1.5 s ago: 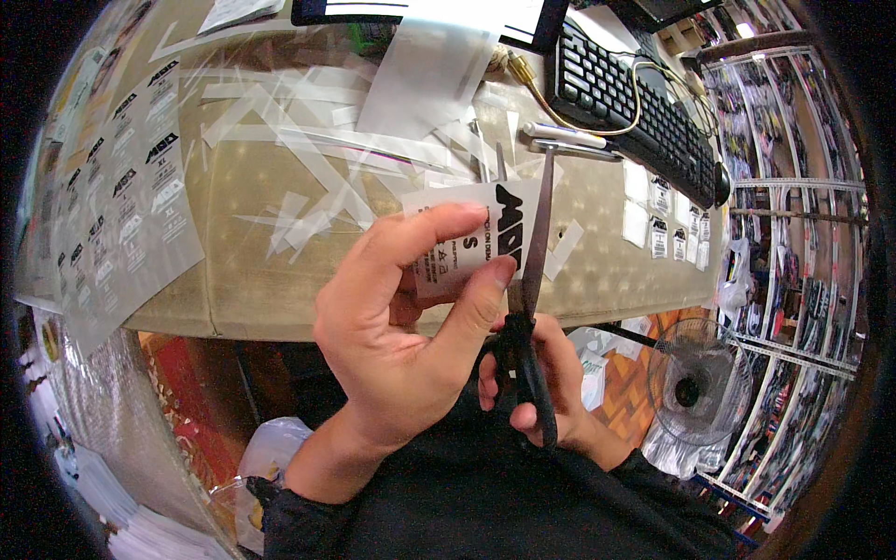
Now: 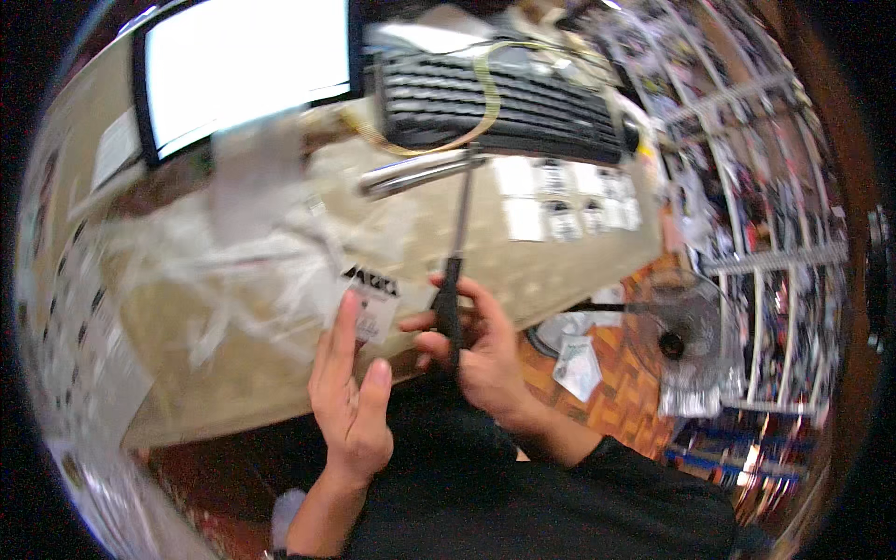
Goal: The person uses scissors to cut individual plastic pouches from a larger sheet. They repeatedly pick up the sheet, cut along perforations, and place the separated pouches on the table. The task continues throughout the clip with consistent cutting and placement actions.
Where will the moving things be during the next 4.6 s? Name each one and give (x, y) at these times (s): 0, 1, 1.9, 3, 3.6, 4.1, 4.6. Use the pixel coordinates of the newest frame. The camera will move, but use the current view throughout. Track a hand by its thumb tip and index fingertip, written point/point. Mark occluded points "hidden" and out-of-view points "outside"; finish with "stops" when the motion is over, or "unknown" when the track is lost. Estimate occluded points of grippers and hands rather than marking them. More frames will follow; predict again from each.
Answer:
black-handled scissors: (451, 287) (604, 190) (585, 230) (271, 442) (250, 434) (248, 422) (226, 413)
large translucent label sheet: (77, 336) (77, 336) (77, 336) (128, 374) (133, 382) stops
left hand: (377, 363)/(346, 297) (402, 354)/(374, 296) (125, 350)/(99, 320) (193, 424)/(184, 416) (202, 428)/(191, 420) (200, 428)/(192, 426) (201, 434)/(194, 432)
right hand: (419, 340)/(432, 282) (607, 223)/(613, 196) (561, 273)/(580, 232) (290, 492)/(281, 443) (261, 489)/(266, 435) (267, 478)/(257, 426) (238, 470)/(243, 414)

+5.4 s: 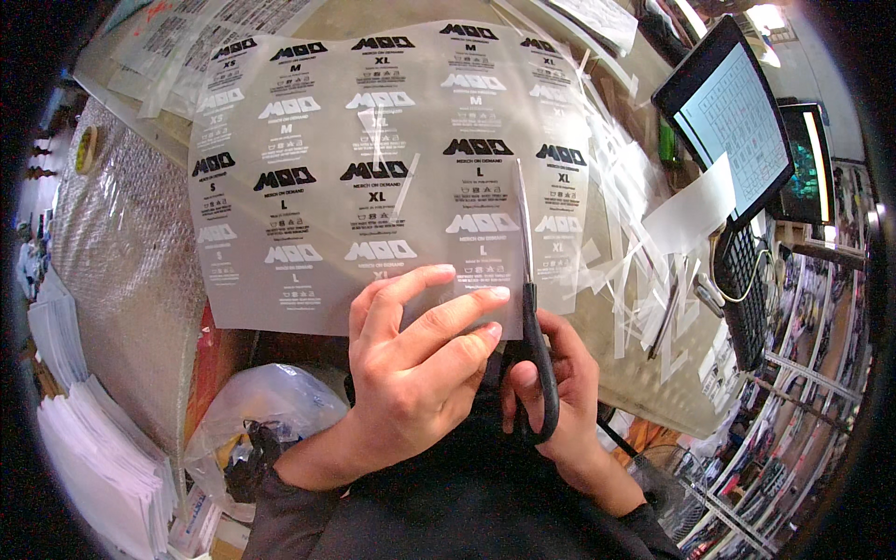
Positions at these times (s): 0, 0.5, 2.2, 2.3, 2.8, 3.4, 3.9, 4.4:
black-handled scissors: (531, 297) (530, 260) (517, 93) (522, 92) (587, 244) (577, 240) stops
large translucent label sheet: (381, 185) (371, 180) (339, 157) (343, 157) (384, 95) (332, 106) stops
black computer mouse: hidden hidden hidden hidden (782, 367) (782, 367) (782, 367) (769, 328)
left hand: (478, 341)/(484, 334) (474, 349)/(483, 340) (480, 352)/(477, 354) (479, 350)/(474, 353) (467, 250)/(469, 249) (448, 237)/(450, 234) (456, 235)/(460, 228) (447, 241)/(447, 220)
right hand: (508, 367)/(516, 308) (514, 322)/(517, 273) (507, 117)/(500, 126) (506, 117)/(504, 122) (593, 299)/(612, 258) (746, 321)/(757, 314) (738, 312)/(751, 303) (774, 329)/(776, 328)

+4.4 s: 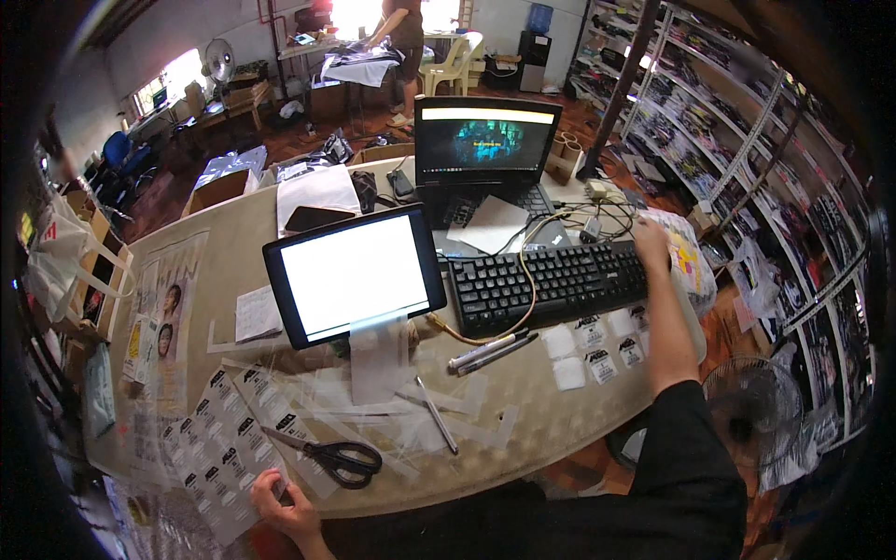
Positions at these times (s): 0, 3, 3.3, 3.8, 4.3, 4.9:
black computer mouse: (643, 228) hidden hidden hidden (660, 254) (664, 256)
left hand: (291, 485)/(280, 479) (295, 475)/(286, 473) (295, 474)/(286, 472) (132, 494)/(116, 476) unknown

